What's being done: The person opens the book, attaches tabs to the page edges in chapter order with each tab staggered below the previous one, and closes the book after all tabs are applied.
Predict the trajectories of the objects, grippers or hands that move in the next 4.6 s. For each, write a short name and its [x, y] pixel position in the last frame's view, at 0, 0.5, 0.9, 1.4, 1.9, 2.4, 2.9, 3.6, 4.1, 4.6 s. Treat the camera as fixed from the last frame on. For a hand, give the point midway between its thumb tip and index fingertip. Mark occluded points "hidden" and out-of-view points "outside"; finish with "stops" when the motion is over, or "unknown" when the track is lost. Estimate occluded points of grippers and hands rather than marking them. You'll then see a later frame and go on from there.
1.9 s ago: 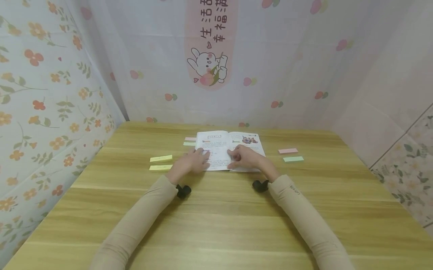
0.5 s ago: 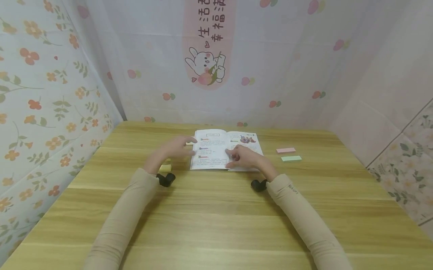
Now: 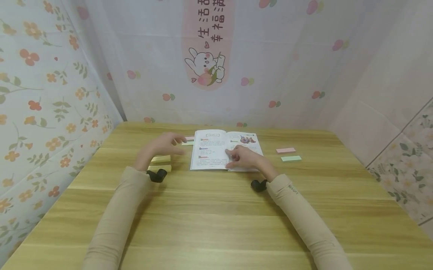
yellow sticky tab pad: [161, 158] [161, 158] [161, 158] [161, 158] [160, 158] [161, 155] [164, 149] [173, 140] [182, 136] [191, 137]
left hand: [187, 148] [174, 146] [166, 148] [158, 156] [155, 161] [156, 158] [157, 152] [167, 142] [176, 138] [186, 139]
right hand: [229, 161] [229, 160] [229, 160] [229, 160] [229, 160] [229, 160] [229, 159] [229, 156] [231, 152] [233, 146]

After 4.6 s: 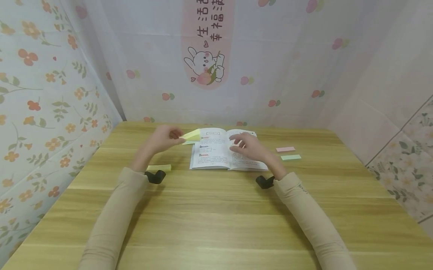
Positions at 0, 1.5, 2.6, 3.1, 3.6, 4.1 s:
yellow sticky tab pad: [191, 137] [214, 141] [213, 142] [214, 139] [213, 139] [220, 139]
single yellow sticky tab: hidden hidden hidden [218, 135] [222, 132] [230, 129]
left hand: [185, 139] [208, 145] [208, 144] [207, 142] [207, 140] [215, 140]
right hand: [232, 145] [227, 141] [226, 141] [230, 137] [237, 134] [244, 130]

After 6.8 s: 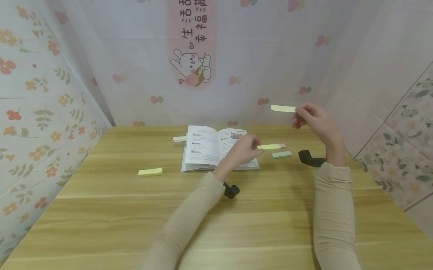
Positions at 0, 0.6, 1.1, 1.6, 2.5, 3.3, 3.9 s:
yellow sticky tab pad: [269, 147] [275, 154] [277, 163] [285, 164] [289, 163] [285, 163] [285, 163]
left hand: [264, 148] [271, 155] [273, 163] [279, 164] [282, 164] [284, 158] [274, 154]

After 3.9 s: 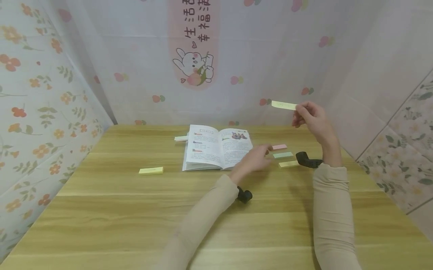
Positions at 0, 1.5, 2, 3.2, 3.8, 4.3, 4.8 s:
single yellow sticky tab: [284, 106] [272, 112] [267, 115] [256, 134] [256, 141] stops
left hand: [275, 154] [243, 149] [236, 149] [233, 151] stops
right hand: [298, 110] [287, 114] [281, 116] [268, 131] [268, 138] stops

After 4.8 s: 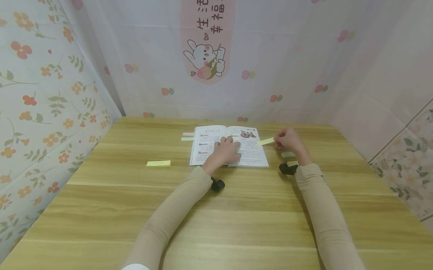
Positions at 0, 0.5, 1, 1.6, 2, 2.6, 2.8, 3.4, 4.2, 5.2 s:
left hand: [242, 150] [244, 150] [250, 149] [261, 150] stops
right hand: [278, 140] [278, 141] [278, 141] [278, 141] [278, 142] [280, 139] [279, 136] [267, 139] [264, 143] [264, 142]

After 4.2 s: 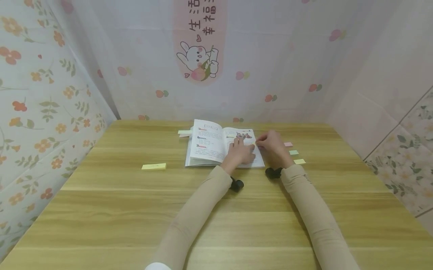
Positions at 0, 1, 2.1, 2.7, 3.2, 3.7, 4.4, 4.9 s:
left hand: [257, 150] [255, 152] [245, 147] [233, 148] [226, 151] [221, 155] [214, 159] [214, 159]
right hand: [259, 143] [259, 142] [250, 134] [249, 136] [250, 142] [253, 149] [255, 161] [253, 163]

